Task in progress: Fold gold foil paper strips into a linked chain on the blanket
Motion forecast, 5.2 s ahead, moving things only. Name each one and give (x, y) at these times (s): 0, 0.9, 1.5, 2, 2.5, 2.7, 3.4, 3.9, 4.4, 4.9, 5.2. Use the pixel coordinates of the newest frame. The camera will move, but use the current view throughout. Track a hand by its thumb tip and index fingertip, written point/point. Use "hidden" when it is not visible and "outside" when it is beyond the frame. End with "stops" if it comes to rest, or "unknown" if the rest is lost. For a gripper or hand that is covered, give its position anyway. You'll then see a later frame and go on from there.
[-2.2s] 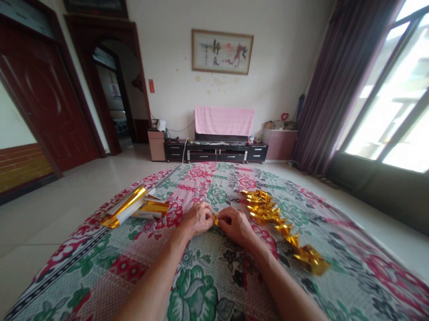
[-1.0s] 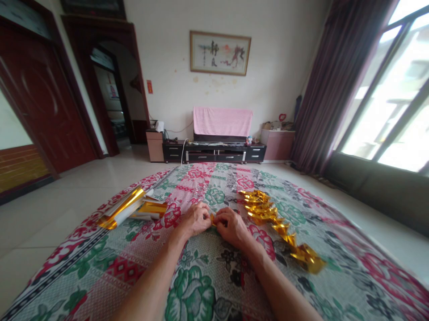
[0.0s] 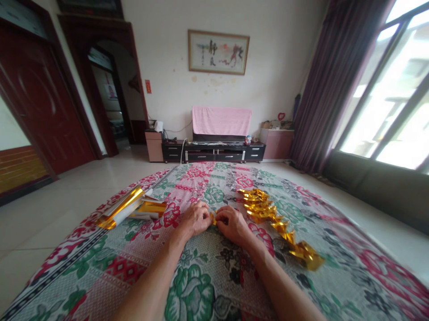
left hand: (208, 218)/(209, 221) (207, 218)/(208, 221) (209, 220)/(209, 221) (209, 221)/(209, 221) (208, 217)/(213, 218) (205, 214)/(211, 213) (212, 218)/(215, 220) (208, 213)/(213, 216) (209, 220)/(213, 221) stops
right hand: (222, 223)/(216, 224) (217, 220)/(214, 219) (218, 222)/(213, 219) (220, 222)/(215, 219) (229, 212)/(222, 209) (225, 215)/(220, 213) (226, 218)/(218, 222) (220, 219)/(216, 220) (220, 222)/(215, 223) stops

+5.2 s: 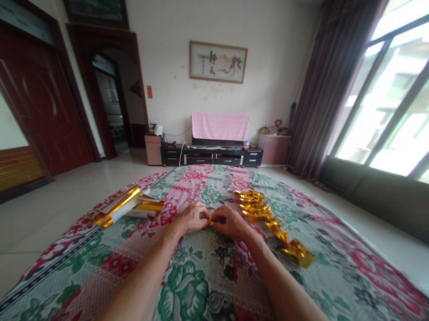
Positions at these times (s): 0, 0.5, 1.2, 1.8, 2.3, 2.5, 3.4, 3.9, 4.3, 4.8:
left hand: (208, 222)/(209, 221) (201, 221)/(209, 220) (205, 220)/(209, 221) (208, 223)/(210, 222) (209, 220)/(209, 222) (209, 218)/(209, 222) (208, 214)/(208, 218) stops

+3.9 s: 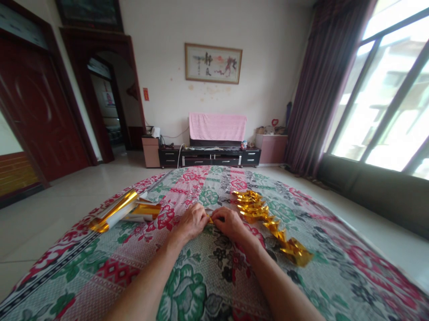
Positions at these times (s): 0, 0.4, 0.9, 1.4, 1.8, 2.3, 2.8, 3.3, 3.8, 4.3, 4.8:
left hand: (206, 216)/(206, 220) (206, 215)/(206, 220) (206, 215)/(205, 220) (206, 216)/(206, 220) (206, 216)/(205, 221) (205, 216)/(204, 220) (205, 217)/(205, 219) (205, 216)/(206, 219) (204, 219)/(207, 220) (203, 219)/(206, 220) (197, 213)/(204, 214)

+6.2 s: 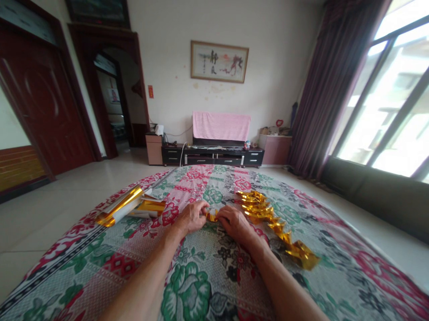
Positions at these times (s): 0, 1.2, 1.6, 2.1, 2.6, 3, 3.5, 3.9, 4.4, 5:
left hand: (202, 217)/(210, 208) (208, 212)/(210, 218) (207, 211)/(212, 208) (209, 210)/(211, 211) (209, 212)/(212, 214) (209, 207)/(213, 209) (213, 210)/(217, 209) (213, 211)/(217, 213) (213, 214)/(216, 210) (212, 210)/(215, 208)
right hand: (221, 217)/(216, 221) (222, 213)/(217, 214) (221, 211)/(217, 212) (223, 211)/(220, 211) (223, 215)/(217, 214) (223, 209)/(218, 210) (221, 209)/(216, 209) (220, 212)/(214, 212) (222, 210)/(217, 213) (222, 210)/(217, 214)

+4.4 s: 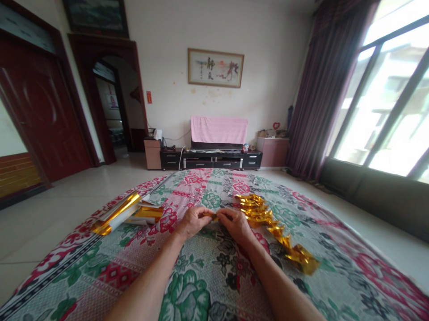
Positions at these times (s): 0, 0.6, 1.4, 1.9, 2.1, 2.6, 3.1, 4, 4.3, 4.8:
small gold foil paper piece: (212, 215) (213, 217) (215, 217) (214, 219) (213, 218) (214, 221) (215, 217) (220, 210) (217, 212) (214, 214)
right hand: (220, 215)/(215, 218) (220, 215)/(215, 219) (222, 213)/(216, 211) (219, 215)/(216, 218) (219, 215)/(216, 219) (219, 216)/(214, 220) (223, 211)/(218, 210) stops

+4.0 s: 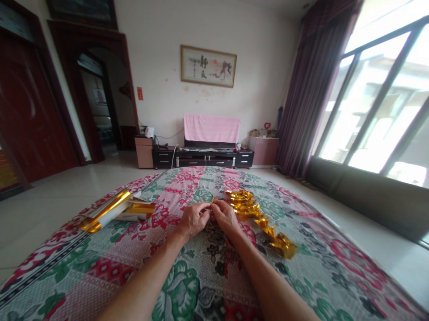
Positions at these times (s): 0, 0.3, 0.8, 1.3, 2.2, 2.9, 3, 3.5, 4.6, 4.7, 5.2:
left hand: (208, 210)/(213, 206) (208, 212)/(211, 209) (210, 212)/(210, 206) (210, 212)/(210, 205) (205, 211)/(212, 204) (202, 209)/(207, 207) stops

